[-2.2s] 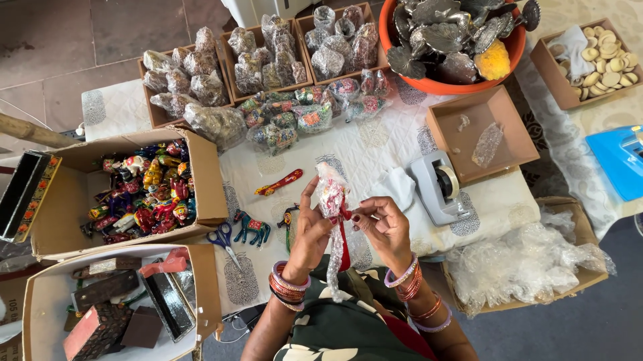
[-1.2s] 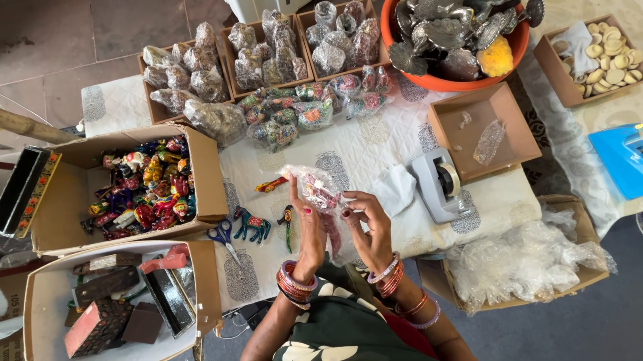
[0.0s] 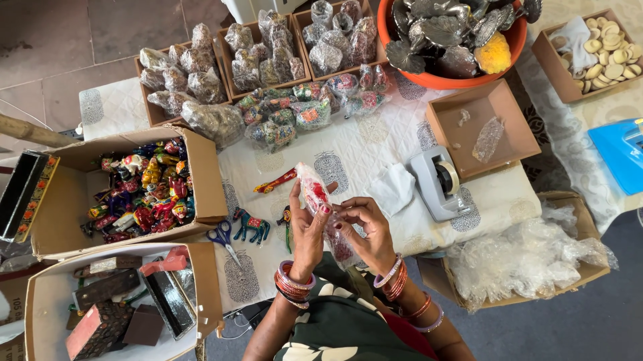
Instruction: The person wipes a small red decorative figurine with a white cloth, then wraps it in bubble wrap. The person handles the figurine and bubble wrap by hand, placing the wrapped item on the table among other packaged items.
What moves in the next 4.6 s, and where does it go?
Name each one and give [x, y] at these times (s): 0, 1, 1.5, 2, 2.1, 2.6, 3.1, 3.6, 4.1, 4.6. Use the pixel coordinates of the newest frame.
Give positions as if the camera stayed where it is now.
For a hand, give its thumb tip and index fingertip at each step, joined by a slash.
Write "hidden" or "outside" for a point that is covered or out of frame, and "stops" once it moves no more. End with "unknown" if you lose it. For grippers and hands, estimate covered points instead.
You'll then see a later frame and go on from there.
red figurine in bubble wrap: [325, 211] [321, 202] [323, 207] [320, 201] [320, 201] [318, 197] [319, 189] [313, 184] [314, 179] [335, 208]
left hand: [326, 207]/[302, 177] [310, 194]/[302, 165] [303, 193]/[306, 166] [322, 199]/[297, 168] [322, 199]/[295, 168] [329, 200]/[297, 170] [332, 195]/[295, 166] [326, 193]/[294, 164] [328, 200]/[296, 163] [337, 222]/[312, 163]
right hand: [338, 225]/[338, 213] [337, 222]/[334, 212] [346, 223]/[345, 217] [348, 223]/[347, 216] [348, 222]/[348, 217] [340, 209]/[337, 196] [344, 203]/[342, 192] [336, 219]/[332, 196] [334, 227]/[332, 205] [367, 217]/[365, 205]

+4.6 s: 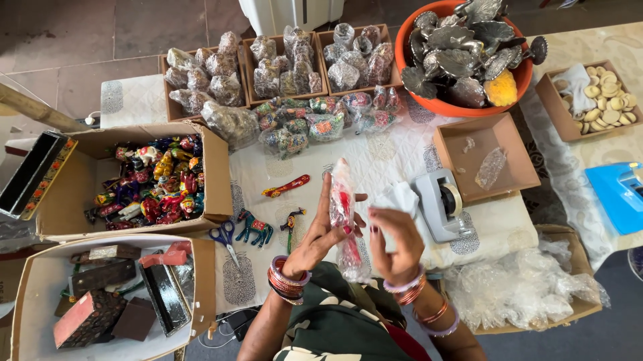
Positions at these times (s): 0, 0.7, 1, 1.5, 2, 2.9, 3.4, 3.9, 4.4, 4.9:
red figurine in bubble wrap: [346, 216] [351, 214] [351, 215] [350, 208] [348, 205] [345, 202] [348, 208] [346, 194] [348, 194] [349, 190]
left hand: [347, 230]/[325, 171] [356, 239]/[334, 186] [355, 236]/[350, 216] [361, 231]/[356, 203] [360, 228]/[346, 193] [355, 231]/[340, 188] [354, 231]/[339, 187] [361, 235]/[346, 193] [360, 234]/[349, 200] [359, 233]/[351, 194]
right hand: [375, 227]/[375, 215] [369, 210]/[371, 202] [370, 205]/[371, 198] [365, 204]/[366, 198] [367, 209]/[362, 198] [387, 219]/[361, 201] [387, 210]/[378, 199] [362, 217]/[374, 204] [368, 216]/[372, 208] [387, 199]/[391, 195]

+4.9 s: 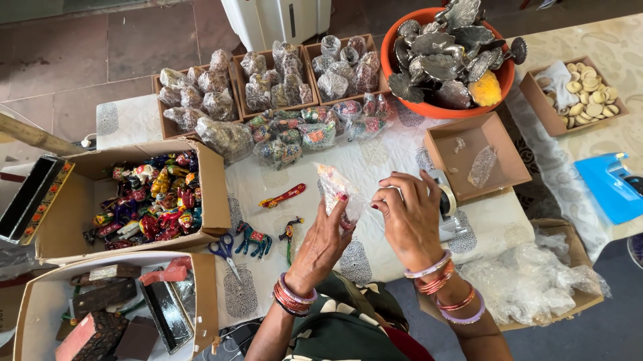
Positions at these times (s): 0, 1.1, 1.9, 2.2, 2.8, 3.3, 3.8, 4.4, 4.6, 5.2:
red figurine in bubble wrap: [340, 196] [341, 232] [342, 230] [343, 218] [349, 205] [348, 204] [348, 200] [341, 196] [342, 196] [342, 227]
left hand: [352, 237]/[342, 199] [343, 241]/[331, 189] [339, 236]/[326, 181] [345, 239]/[322, 183] [363, 241]/[322, 187] [361, 241]/[325, 188] [361, 240]/[334, 191] [359, 239]/[350, 195] [362, 240]/[349, 194] [350, 226]/[326, 180]
right hand: [376, 202]/[380, 198] [379, 204]/[366, 201] [360, 222]/[354, 213] [355, 233]/[351, 216] [373, 228]/[361, 213] [368, 217]/[366, 204] [367, 214]/[367, 206] [360, 227]/[359, 222] [355, 231]/[355, 226] [398, 230]/[390, 227]

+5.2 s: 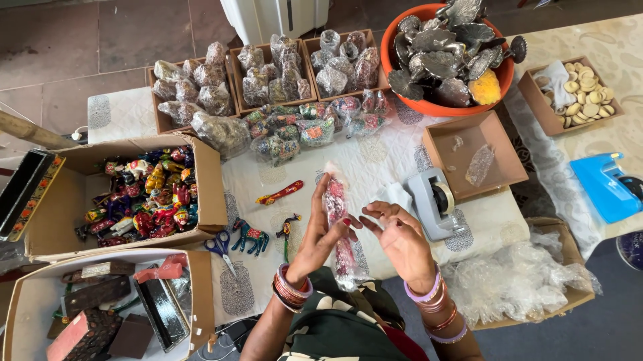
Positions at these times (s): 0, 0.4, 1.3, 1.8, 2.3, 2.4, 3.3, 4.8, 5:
red figurine in bubble wrap: [340, 223] [341, 231] [343, 228] [343, 227] [343, 225] [342, 225] [338, 223] [328, 203] [328, 201]
left hand: [347, 222]/[324, 176] [339, 219]/[314, 184] [343, 218]/[326, 192] [343, 218]/[327, 191] [344, 220]/[325, 191] [341, 222]/[322, 193] [325, 208]/[326, 186] [338, 212]/[338, 194] [344, 219]/[334, 190]
right hand: [396, 226]/[388, 223] [385, 226]/[378, 224] [358, 216]/[354, 215] [355, 216]/[349, 209] [351, 218]/[349, 213] [348, 224]/[348, 212] [374, 218]/[367, 205] [366, 226]/[365, 215] [374, 222]/[370, 213]

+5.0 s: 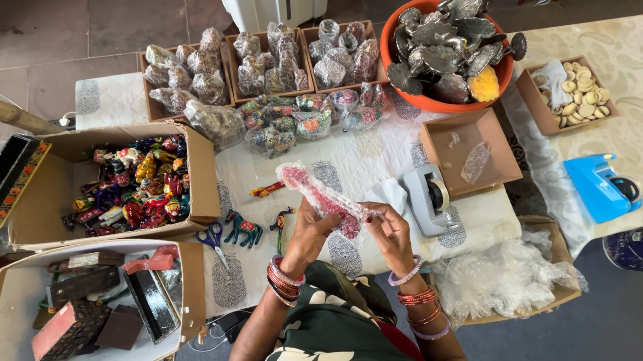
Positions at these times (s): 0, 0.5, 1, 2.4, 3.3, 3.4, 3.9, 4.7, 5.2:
red figurine in bubble wrap: [321, 198] [318, 194] [318, 190] [287, 202] [313, 181] [317, 175] [297, 179] [296, 174] [283, 166]
left hand: [338, 216]/[328, 187] [343, 213]/[326, 184] [328, 213]/[326, 183] [317, 210]/[311, 196] [333, 206]/[324, 180] [336, 209]/[325, 185] [336, 210]/[332, 198] [326, 204]/[323, 197] [309, 204]/[305, 182]
right hand: [368, 220]/[364, 211] [353, 243]/[352, 236] [352, 238]/[355, 230] [356, 217]/[356, 212] [348, 217]/[345, 208] [350, 214]/[350, 205] [350, 220]/[353, 211] [363, 218]/[353, 206] [430, 204]/[431, 200]

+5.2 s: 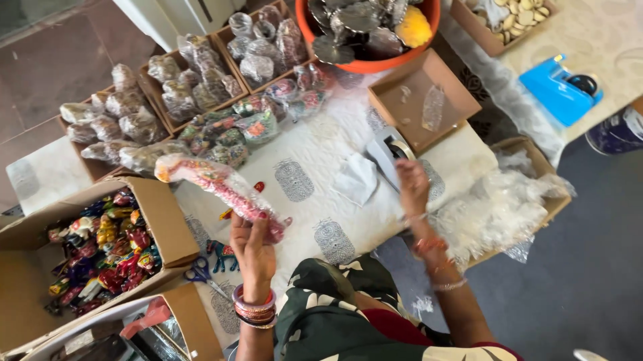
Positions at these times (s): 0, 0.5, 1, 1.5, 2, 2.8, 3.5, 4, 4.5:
red figurine in bubble wrap: [223, 188] [229, 196] [219, 206] [222, 207] [218, 215] [222, 205] [218, 211] [217, 215] [242, 198]
left hand: [263, 216]/[252, 195] [250, 226]/[250, 200] [234, 232]/[229, 223] [234, 231]/[229, 230] [227, 235]/[226, 231] [236, 250]/[237, 227] [235, 247]/[241, 228] [237, 256]/[248, 227] [259, 242]/[271, 215]
right hand: [399, 168]/[399, 163] [421, 178]/[420, 174] [423, 185]/[425, 182] [423, 187]/[426, 187] [444, 192]/[440, 191] [428, 200]/[432, 198] [434, 194]/[435, 192] [423, 211]/[424, 210] [371, 233]/[372, 228]

